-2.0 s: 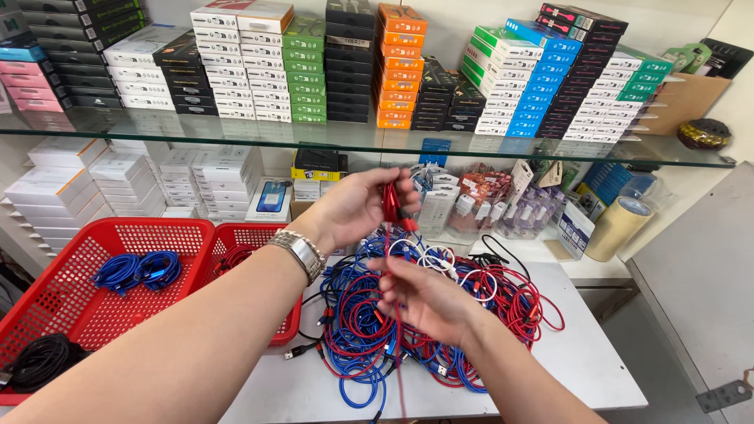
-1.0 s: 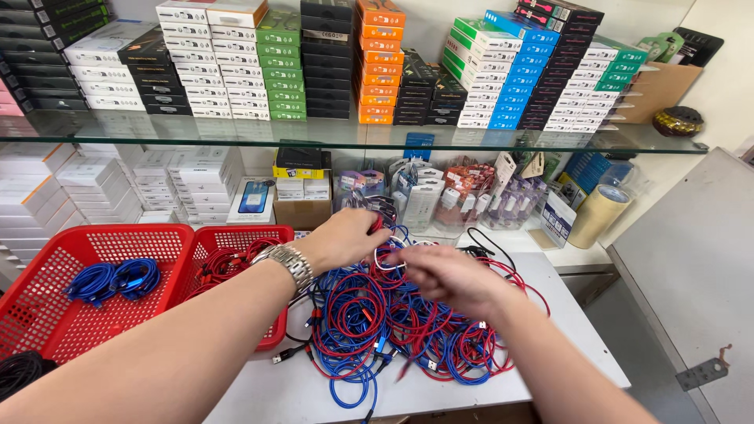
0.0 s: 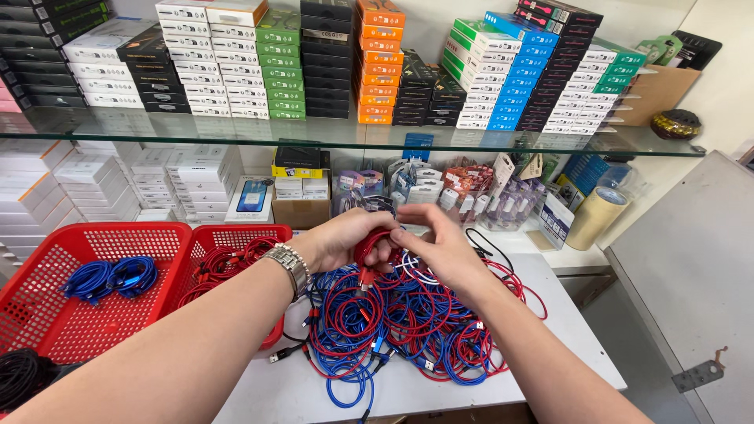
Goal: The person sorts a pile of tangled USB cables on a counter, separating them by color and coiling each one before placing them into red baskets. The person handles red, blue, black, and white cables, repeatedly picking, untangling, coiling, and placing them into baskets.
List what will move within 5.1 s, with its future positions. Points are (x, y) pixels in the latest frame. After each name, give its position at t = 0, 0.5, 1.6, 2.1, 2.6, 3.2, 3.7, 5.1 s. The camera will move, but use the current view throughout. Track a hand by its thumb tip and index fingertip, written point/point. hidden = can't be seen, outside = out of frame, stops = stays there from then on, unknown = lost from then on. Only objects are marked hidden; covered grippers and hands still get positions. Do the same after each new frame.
red USB cable: (372, 249) (384, 259) (400, 223) (406, 222) (384, 211) (318, 242) (203, 253) (219, 260)
white USB cable: (412, 269) (412, 269) (412, 269) (412, 269) (412, 269) (412, 269) (412, 269) (410, 253)
left hand: (394, 224)/(394, 243) (409, 210)/(406, 230) (393, 229)/(396, 238) (397, 223)/(401, 232) (370, 207)/(360, 199) (311, 243)/(314, 242) (202, 262)/(200, 253) (372, 222)/(376, 221)
right hand: (397, 231)/(397, 218) (404, 224)/(395, 229) (413, 225)/(422, 213) (422, 238)/(416, 222) (411, 229)/(401, 230) (342, 247)/(337, 244) (242, 252)/(245, 248) (431, 250)/(431, 251)

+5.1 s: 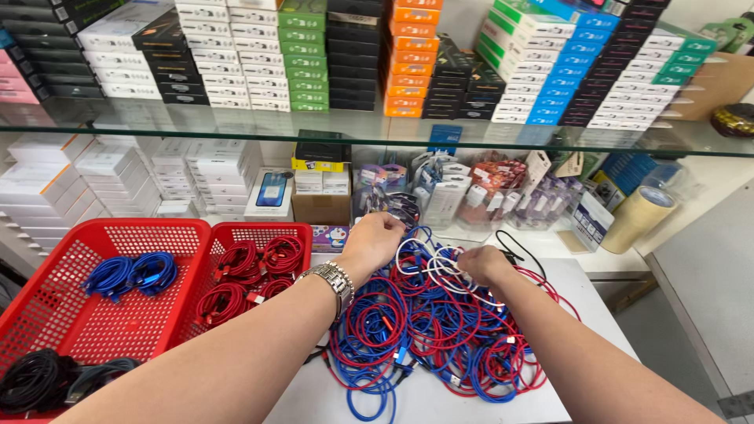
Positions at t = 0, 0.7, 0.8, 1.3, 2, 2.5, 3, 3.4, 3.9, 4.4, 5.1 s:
white USB cable: (438, 264) (507, 220) (508, 221) (441, 240) (411, 283) (393, 285) (435, 251) (457, 301) (409, 341) (520, 294) (519, 305)
left hand: (399, 228)/(402, 226) (446, 203)/(448, 212) (460, 201)/(460, 212) (417, 144)/(432, 155) (421, 243)/(423, 227) (390, 187)/(406, 179) (294, 187)/(297, 171) (391, 204)/(401, 202) (375, 213)/(383, 212) (356, 202)/(364, 204) (407, 213)/(390, 204)
right hand: (458, 257)/(459, 257) (582, 193)/(584, 170) (600, 197)/(606, 176) (468, 285)/(459, 251) (468, 227)/(468, 239) (389, 305)/(381, 288) (592, 287)/(583, 287) (465, 262)/(446, 261) (521, 318)/(527, 309) (511, 284)/(500, 300) (470, 240)/(458, 258)

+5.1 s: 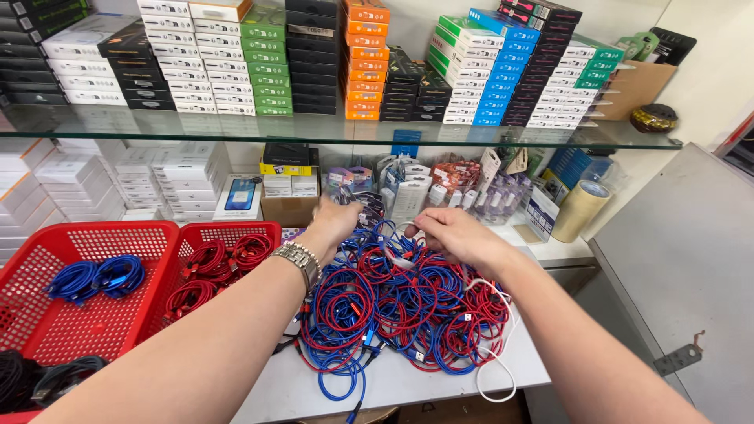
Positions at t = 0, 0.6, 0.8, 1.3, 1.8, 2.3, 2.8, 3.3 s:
white USB cable: (459, 273) (430, 228) (368, 290) (446, 212) (379, 253) (384, 190) (400, 230) (420, 208)
left hand: (364, 205)/(349, 199) (335, 133)/(353, 129) (349, 147)/(367, 156) (402, 219)/(413, 246) (375, 220)/(371, 238) (340, 150)/(354, 148) (383, 230)/(372, 235) (373, 225)/(380, 246)
right hand: (418, 222)/(410, 240) (426, 226)/(414, 232) (356, 284)/(352, 303) (463, 200)/(459, 202) (380, 257)/(369, 259) (428, 231)/(408, 231) (424, 235)/(415, 240) (481, 189)/(481, 191)

